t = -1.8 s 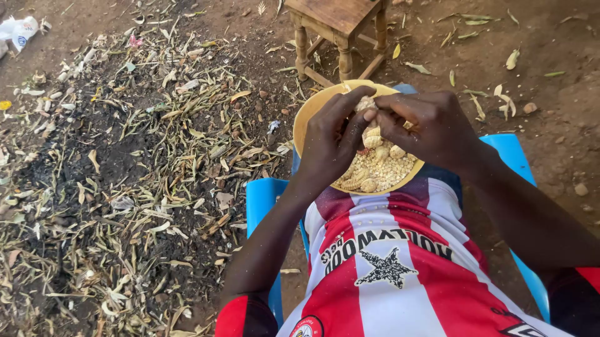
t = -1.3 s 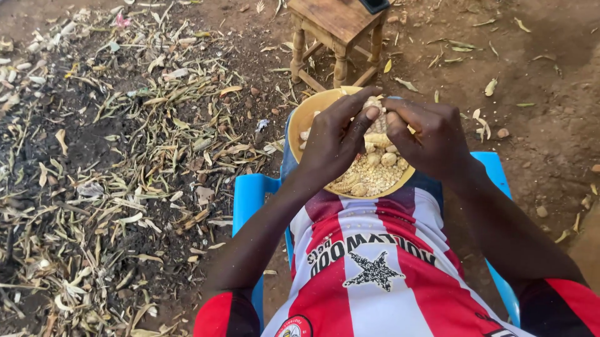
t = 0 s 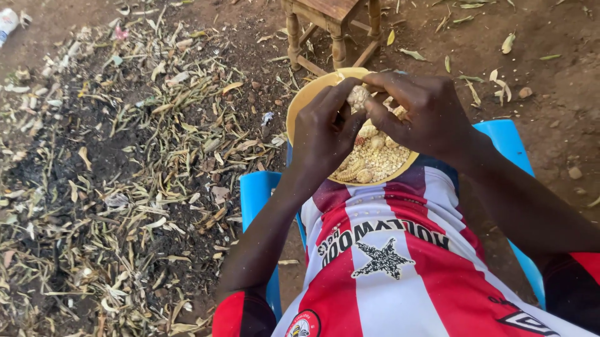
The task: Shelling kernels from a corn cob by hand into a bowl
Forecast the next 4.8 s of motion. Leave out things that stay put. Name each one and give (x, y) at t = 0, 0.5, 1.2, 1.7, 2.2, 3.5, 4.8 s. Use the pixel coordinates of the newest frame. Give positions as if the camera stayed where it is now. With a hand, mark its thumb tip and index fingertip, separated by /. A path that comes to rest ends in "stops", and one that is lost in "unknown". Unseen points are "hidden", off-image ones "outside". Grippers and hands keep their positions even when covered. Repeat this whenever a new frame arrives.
small pale corn cob: (358, 97) (368, 102) (362, 96) (358, 89) (363, 98) (352, 93) (335, 90)
left hand: (367, 111)/(359, 82) (369, 111)/(368, 84) (367, 110)/(363, 80) (359, 104)/(358, 74) (368, 109)/(366, 81) (362, 104)/(354, 73) (346, 100)/(338, 75)
right hand: (366, 102)/(368, 83) (395, 95)/(379, 95) (374, 93)/(368, 93) (373, 94)/(365, 79) (376, 93)/(370, 87) (369, 106)/(363, 97) (327, 171)/(324, 158)

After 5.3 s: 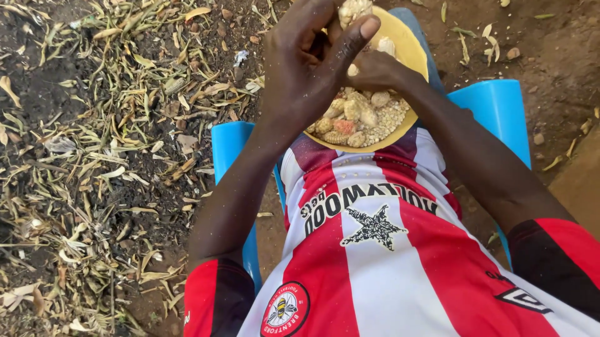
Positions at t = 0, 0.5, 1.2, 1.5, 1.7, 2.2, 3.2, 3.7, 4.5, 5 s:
small pale corn cob: (355, 11) (357, 22) (346, 19) (346, 18) (346, 20) (347, 19) (357, 17) (358, 16) (356, 18) (354, 14)
left hand: (371, 22)/(331, 46) (373, 33)/(326, 56) (363, 26)/(323, 56) (364, 23)/(325, 55) (363, 23)/(329, 51) (368, 23)/(327, 52) (375, 33)/outside (374, 31)/outside (372, 32)/outside (369, 29)/outside
right hand: (329, 79)/(342, 60) (326, 96)/(320, 69) (358, 46)/(353, 40) (371, 42)/(359, 15) (379, 63)/(373, 39) (363, 103)/(354, 98) (384, 124)/(362, 118) (359, 86)/(352, 80) (399, 15)/(371, 20) (372, 46)/(357, 36)

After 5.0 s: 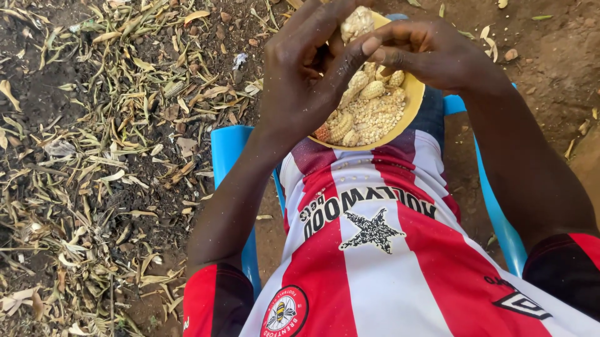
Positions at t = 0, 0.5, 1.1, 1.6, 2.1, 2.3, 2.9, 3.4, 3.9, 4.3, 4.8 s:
small pale corn cob: (357, 25) (364, 29) (364, 32) (370, 34) (360, 25) (361, 26) (358, 19) (364, 23) (356, 26) (361, 32) (356, 28)
left hand: (372, 40)/(363, 1) (363, 28)/(375, 1) (376, 32)/(371, 15) (377, 39)/(368, 7) (374, 35)/(366, 7) (373, 38)/(368, 8) (363, 33)/outside (371, 37)/(366, 4) (364, 23)/(362, 20) (373, 34)/(371, 19) (370, 33)/(359, 24)
right hand: (374, 54)/(359, 44) (389, 49)/(384, 22) (386, 51)/(370, 27) (397, 28)/(374, 28) (384, 50)/(373, 25) (386, 46)/(378, 22) (391, 41)/(376, 20) (393, 31)/(377, 23) (391, 48)/(375, 15) (398, 44)/(382, 27) (383, 51)/(370, 21)

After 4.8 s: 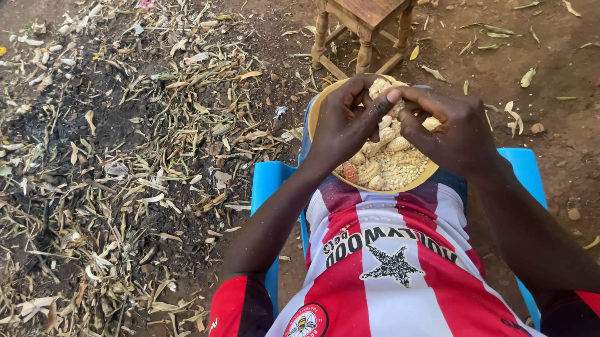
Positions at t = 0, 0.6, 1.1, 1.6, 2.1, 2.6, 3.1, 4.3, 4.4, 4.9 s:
small pale corn cob: (386, 94) (385, 94) (390, 95) (389, 92) (392, 95) (396, 100) (396, 100) (400, 99) (400, 99) (404, 105)
left hand: (396, 97)/(388, 91) (397, 103)/(391, 86) (400, 104)/(394, 87) (398, 103)/(395, 80) (399, 97)/(395, 85) (401, 102)/(397, 84) (404, 103)/(404, 82) (399, 104)/(406, 80) stops
right hand: (407, 112)/(397, 90) (412, 109)/(398, 100) (415, 98)/(402, 95) (414, 101)/(402, 94) (415, 97)/(405, 87) (414, 102)/(401, 99) (407, 107)/(399, 97) (412, 103)/(403, 98) (412, 102)/(403, 97) (428, 99)/(412, 102)

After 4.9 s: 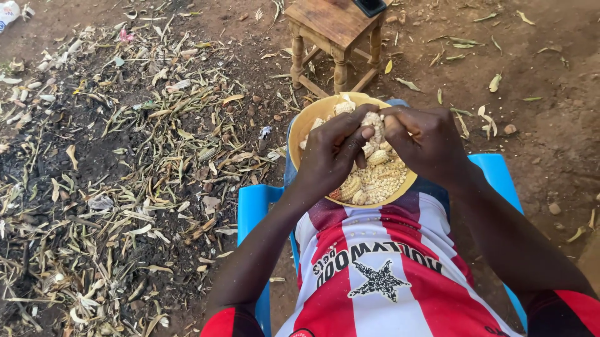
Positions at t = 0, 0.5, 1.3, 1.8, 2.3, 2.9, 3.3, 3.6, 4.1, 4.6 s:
small pale corn cob: (372, 125) (373, 122) (366, 117) (374, 126) (363, 121) (367, 123) (360, 115) (363, 122) (363, 119) (365, 124)
left hand: (369, 130)/(375, 106) (375, 136)/(374, 112) (362, 122)/(364, 101) (374, 131)/(374, 109) (368, 127)/(364, 107) (369, 130)/(367, 108) (359, 121)/(357, 102) (371, 127)/(366, 106) (356, 121)/(355, 105) (364, 128)/(363, 111)
right hand: (394, 118)/(381, 121) (393, 126)/(381, 121) (378, 118)/(373, 101) (389, 118)/(377, 116) (375, 128)/(371, 121) (385, 117)/(371, 117) (375, 123)/(367, 112) (375, 122)/(368, 114) (382, 116)/(376, 103) (385, 120)/(376, 115)

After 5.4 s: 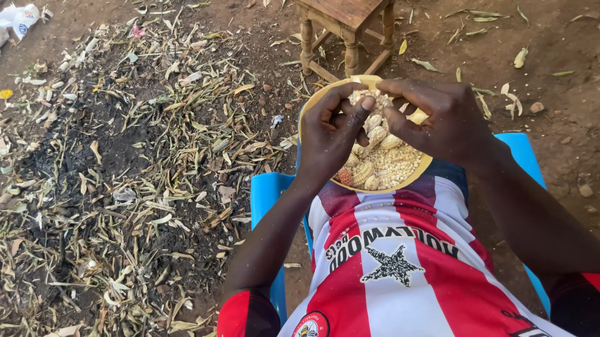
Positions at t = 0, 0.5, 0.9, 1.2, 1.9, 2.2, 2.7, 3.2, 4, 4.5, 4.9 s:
small pale corn cob: (370, 100) (373, 100) (374, 102) (376, 103) (379, 106) (375, 105) (376, 101) (380, 106) (366, 87) (381, 90) (377, 95)
left hand: (369, 103)/(365, 87) (370, 108)/(370, 86) (374, 110)/(371, 91) (372, 108)/(370, 91) (376, 113)/(376, 93) (374, 112)/(372, 91) (369, 108)/(371, 85) (379, 116)/(379, 85) (370, 105)/(354, 86) (387, 117)/(373, 95) (390, 119)/(369, 108)
right hand: (382, 105)/(379, 85) (385, 103)/(382, 88) (387, 105)/(381, 91) (394, 98)/(384, 90) (394, 96)/(385, 94) (383, 106)/(379, 92) (387, 95)/(381, 85) (386, 107)/(383, 93) (388, 99)/(389, 74) (393, 103)/(392, 74) (393, 108)/(382, 86)

